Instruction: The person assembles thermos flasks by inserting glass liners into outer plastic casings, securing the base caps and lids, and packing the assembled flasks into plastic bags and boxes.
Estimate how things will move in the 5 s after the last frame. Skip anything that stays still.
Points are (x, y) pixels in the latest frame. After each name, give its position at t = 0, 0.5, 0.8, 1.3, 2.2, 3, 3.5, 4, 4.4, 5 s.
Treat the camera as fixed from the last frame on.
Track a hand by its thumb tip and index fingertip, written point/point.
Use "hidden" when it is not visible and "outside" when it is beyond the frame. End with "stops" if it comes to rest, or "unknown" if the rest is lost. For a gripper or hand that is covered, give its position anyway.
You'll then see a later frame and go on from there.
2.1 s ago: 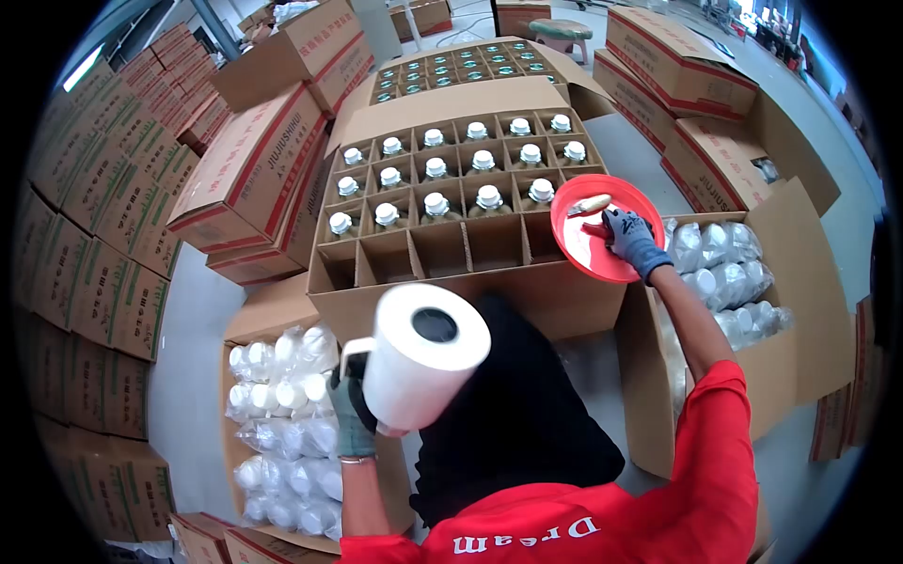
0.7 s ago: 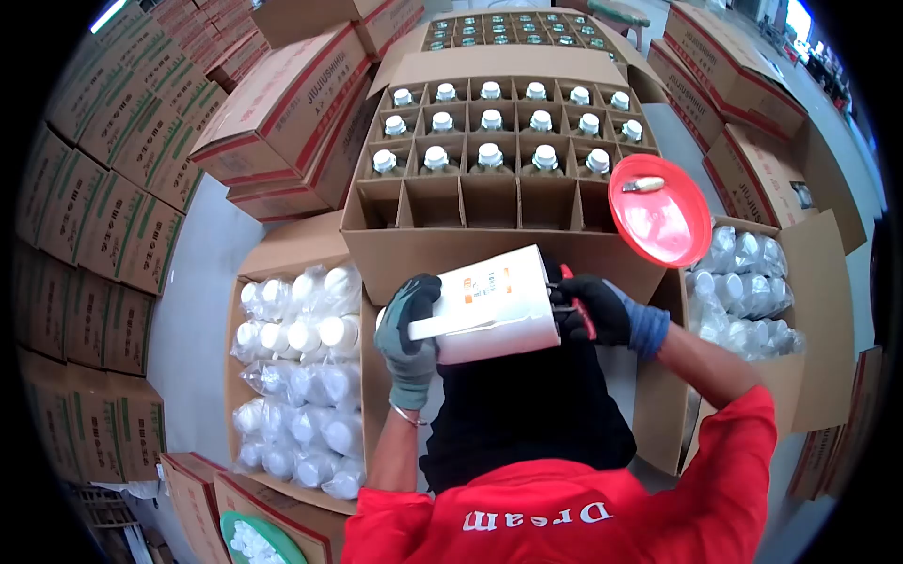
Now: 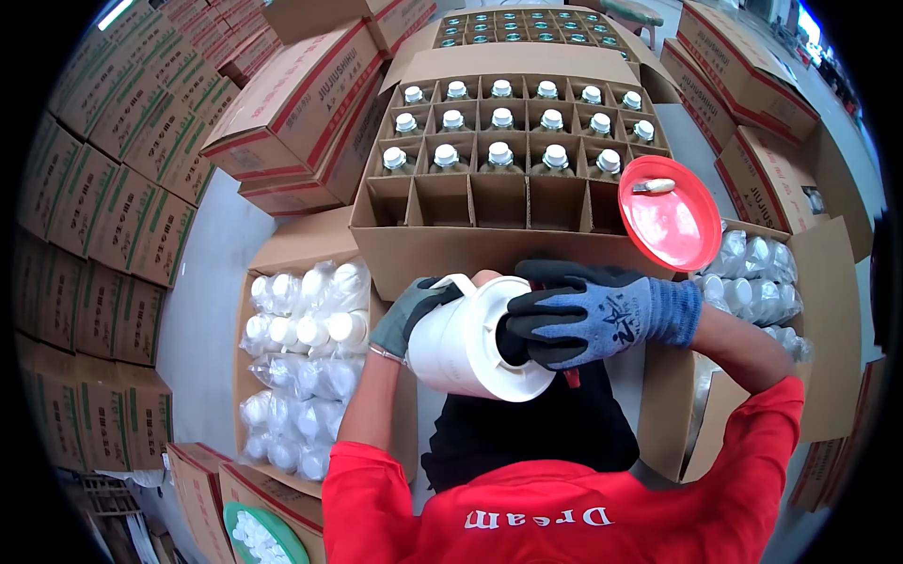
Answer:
white thermos flask with handle: (473, 343) (485, 336) (506, 362) (520, 398) (520, 398) (520, 398) (509, 405) (261, 401) (248, 380) (265, 372)
red pronged wrench tool: (562, 360) (561, 334) (676, 206) (668, 218) stops
clear plastic bag: (348, 285) (348, 285) (348, 285) (350, 283) (418, 196) (462, 364) (504, 400) (262, 402) (249, 381) (265, 373)
left hand: (456, 296)/(464, 296) (427, 304)/(433, 290) (509, 370)/(538, 352) (351, 302)/(322, 286) (418, 266)/(407, 222) (454, 386)/(466, 368) (471, 426)/(454, 409) (286, 434)/(284, 417) (261, 394)/(261, 391) (349, 341)/(348, 342)
right hand: (565, 345)/(542, 347) (563, 350)/(554, 322) (677, 214)/(682, 199) (580, 233)/(571, 209) (467, 128)/(445, 136) (574, 366)/(565, 344) (587, 484)/(576, 473) (383, 419)/(362, 406) (409, 369)/(393, 351) (399, 367)/(386, 351)

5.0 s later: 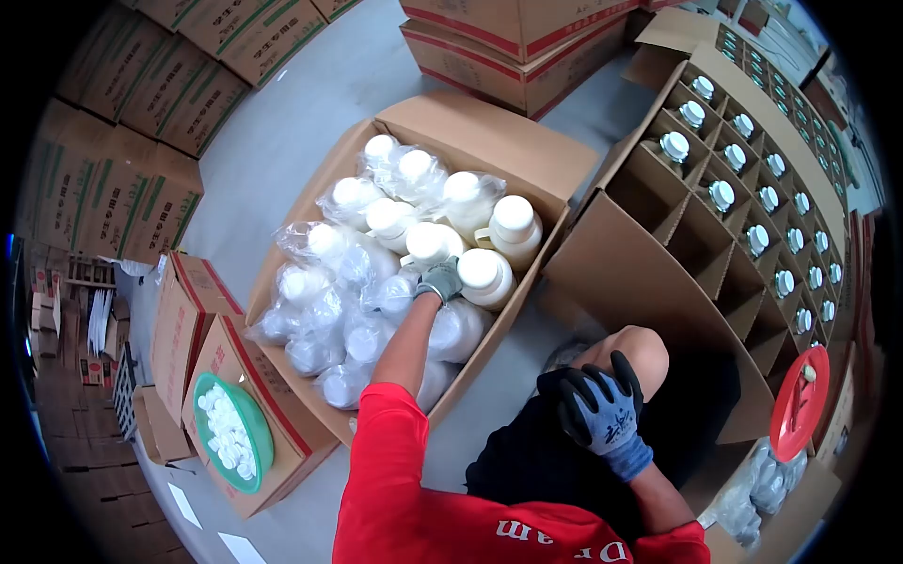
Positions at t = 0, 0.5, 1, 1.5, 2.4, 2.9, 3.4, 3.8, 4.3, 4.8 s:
white thermos casing with handle: (485, 279) (494, 267) (699, 454) (671, 508) (674, 502) (665, 484) (662, 489) (650, 480) (650, 509) (650, 508)
white base cap with black centre: hidden hidden (762, 410) (724, 486) (731, 474) (720, 456) (719, 464) (711, 459) (745, 533) (717, 519)
white thermos cup lid: (480, 269) (507, 228) (632, 512) (618, 551) (619, 552) (618, 541) (614, 545) (606, 536) (589, 541) (599, 547)
left hand: (462, 276)/(457, 273) (461, 274)/(460, 254) (629, 440)/(655, 408) (669, 445)/(684, 428) (714, 428)/(718, 415) (729, 433)/(742, 396) (721, 432)/(733, 404) (683, 496)/(703, 441) (650, 482)/(666, 459) (721, 452)/(728, 442)
right hand: (566, 409)/(565, 384) (585, 417)/(586, 393) (749, 436)/(769, 412) (717, 499)/(724, 482) (761, 467)/(754, 438) (741, 416)/(747, 394) (742, 429)/(749, 403) (717, 471)/(730, 442) (699, 543)/(725, 520) (658, 534)/(685, 499)

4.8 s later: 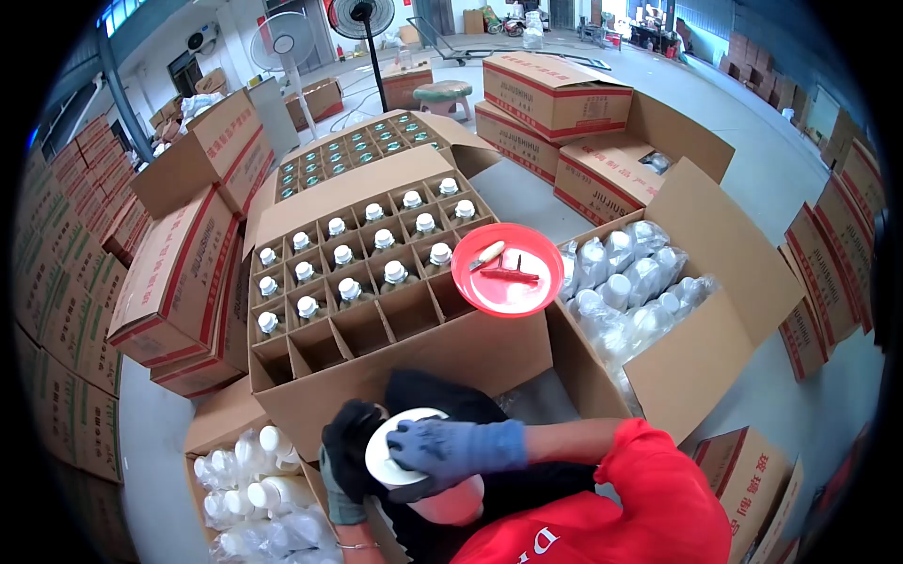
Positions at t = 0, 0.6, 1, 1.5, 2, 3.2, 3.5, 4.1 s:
white thermos casing with handle: (435, 482) (440, 488) (432, 473) (430, 477) (423, 466) (423, 466) (423, 466) (420, 509)
white base cap with black centre: (409, 447) (393, 446) (397, 430) (387, 430) (337, 367) (396, 327) stops
silvery glass liner with white stopper: (351, 295) (351, 295) (351, 295) (351, 295) (351, 295) (334, 305) (336, 368) hidden
white thermos cup lid: (464, 531) (478, 526) (463, 518) (459, 523) (457, 518) (457, 518) (457, 518) (482, 485)
left hand: (350, 428)/(371, 413) (356, 434)/(366, 414) (346, 459)/(357, 446) (365, 448)/(346, 413) (340, 400)/(341, 376) (289, 353)/(317, 331) (278, 386)/(288, 360) (392, 524)/(359, 504)
right hand: (406, 495)/(403, 461) (378, 465)/(363, 441) (419, 427)/(409, 414) (403, 422)/(393, 393) (353, 385)/(336, 351) (325, 303)/(309, 263) (370, 398)/(341, 356) (490, 512)/(466, 476)

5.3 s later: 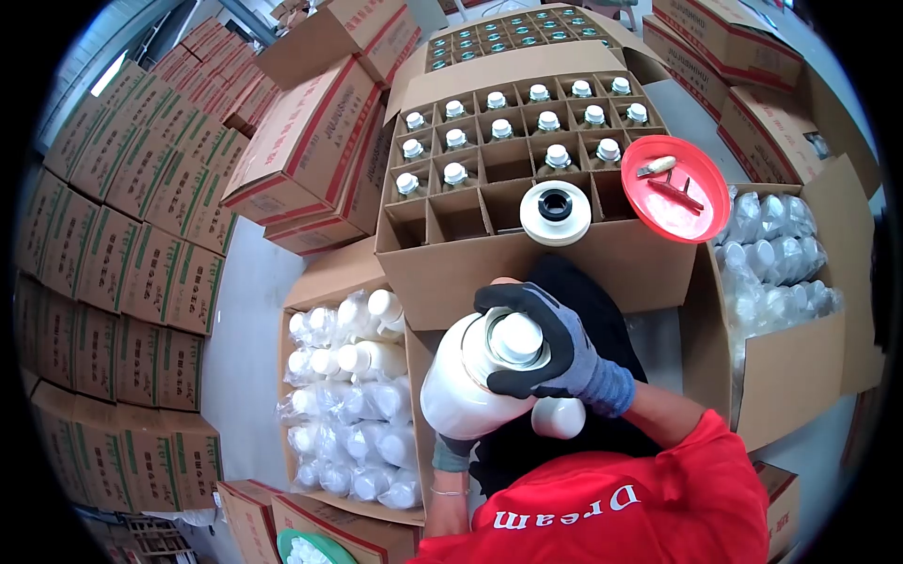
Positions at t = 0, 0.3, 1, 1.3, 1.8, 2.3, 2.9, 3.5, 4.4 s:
white thermos casing with handle: (473, 378) (450, 381) (476, 390) (489, 390) (527, 373) (552, 372) (552, 372) (561, 385) (599, 379)
white base cap with black centre: (555, 211) (555, 211) (555, 211) (555, 211) (555, 211) (521, 234) (543, 319) (563, 344) (652, 360)
silvery glass liner with white stopper: (511, 340) (498, 360) (509, 349) (515, 344) (525, 334) (543, 341) hidden hidden hidden
white thermos cup lid: (559, 417) (559, 417) (555, 381) (571, 379) (565, 400) (556, 430) (556, 430) (558, 431) hidden
left hand: (490, 410)/(472, 377) (465, 407)/(448, 376) (475, 413)/(460, 383) (470, 409)/(457, 381) (530, 347)/(532, 323) (520, 268)/(510, 248) (541, 349)/(551, 306) (548, 357)/(540, 311) (560, 373)/(571, 352)
right hand: (494, 388)/(490, 302) (496, 413)/(487, 324) (590, 408)/(558, 371) (586, 393)/(574, 353) (584, 324)/(596, 305) (539, 248)/(519, 214) (584, 261)/(578, 259) (564, 340)/(543, 311) (654, 344)/(640, 316)

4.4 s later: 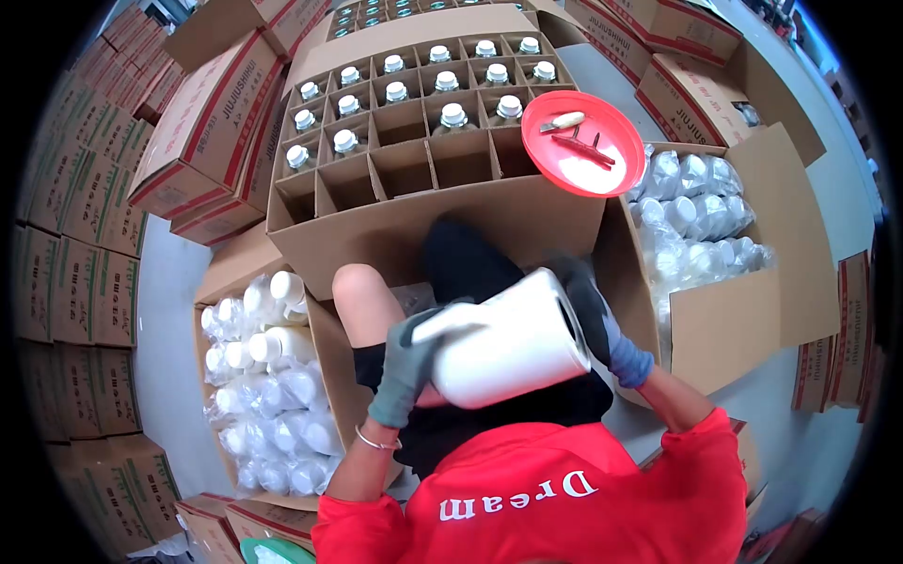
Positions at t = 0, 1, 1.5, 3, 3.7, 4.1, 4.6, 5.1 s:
red pronged wrench tool: (584, 148) (475, 269) (404, 322) (580, 150) stops
white thermos casing with handle: (505, 345) (391, 335) (397, 359) (468, 375) (468, 371) (468, 371) (468, 371) (480, 367)
white base cap with black centre: (563, 321) (408, 306) (413, 346) hidden hidden hidden hidden hidden
white thermos cup lid: hidden hidden hidden (435, 313) (436, 306) (436, 306) (436, 306) (451, 304)
clear plastic bag: (261, 303) (261, 303) (261, 303) (261, 303) (202, 261) (269, 227) (368, 208) (467, 348)
left hand: (459, 342)/(469, 319) (349, 305)/(362, 297) (368, 305)/(383, 303) (326, 338)/(308, 313) (205, 272)/(208, 255) (201, 267)/(217, 216) (340, 240)/(339, 222) (430, 439)/(447, 420)
right hand: (562, 304)/(545, 275) (480, 263)/(441, 247) (464, 347)/(419, 358) (405, 322)/(379, 296) (301, 254)/(289, 224) (322, 131)/(322, 146) (401, 218)/(393, 166) (508, 328)/(510, 294)

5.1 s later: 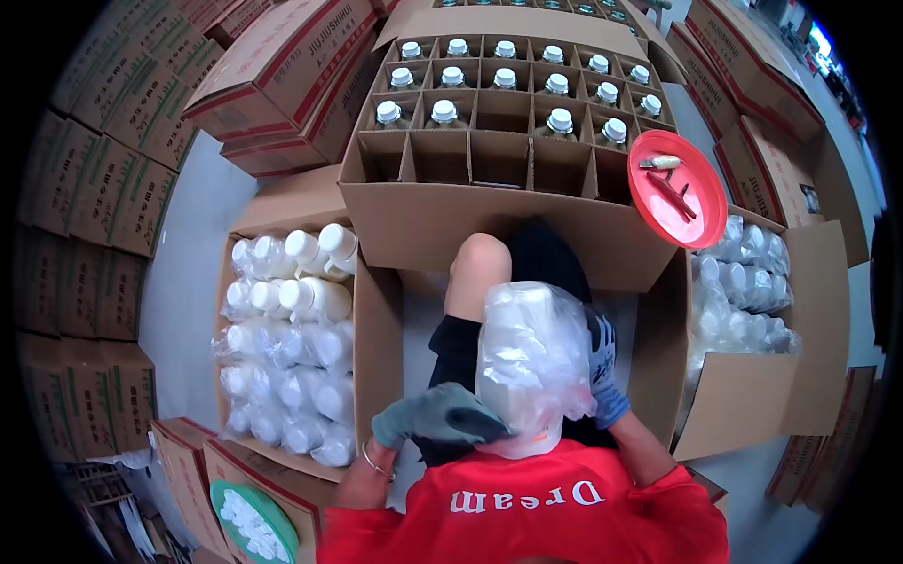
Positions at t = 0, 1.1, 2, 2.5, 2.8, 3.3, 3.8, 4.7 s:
white thermos casing with handle: (529, 378) (293, 301) (333, 296) stops
white thermos cup lid: (525, 310) (250, 313) (329, 292) stops
clear plastic bag: (533, 360) (298, 302) (335, 298) stops
white thermos casing with handle: (315, 299) hidden (310, 295) (311, 230) (468, 342) (523, 352) (519, 352) (494, 343)
white base cap with black centre: hidden hidden hidden hidden (460, 288) (511, 301) (485, 290) (483, 282)
left hand: (476, 443)/(496, 426) (304, 347)/(292, 335) (302, 310)/(298, 309) (299, 297)/(288, 275) (415, 293)/(420, 264) (420, 302)/(445, 285) (472, 321)/(466, 262) (470, 308)/(469, 253)
right hand: (568, 347)/(581, 316) (462, 293)/(443, 287) (444, 228)/(440, 236) (406, 171)/(396, 171) (497, 323)/(482, 287) (573, 313)/(560, 283) (533, 315)/(531, 253) (515, 297)/(517, 246)

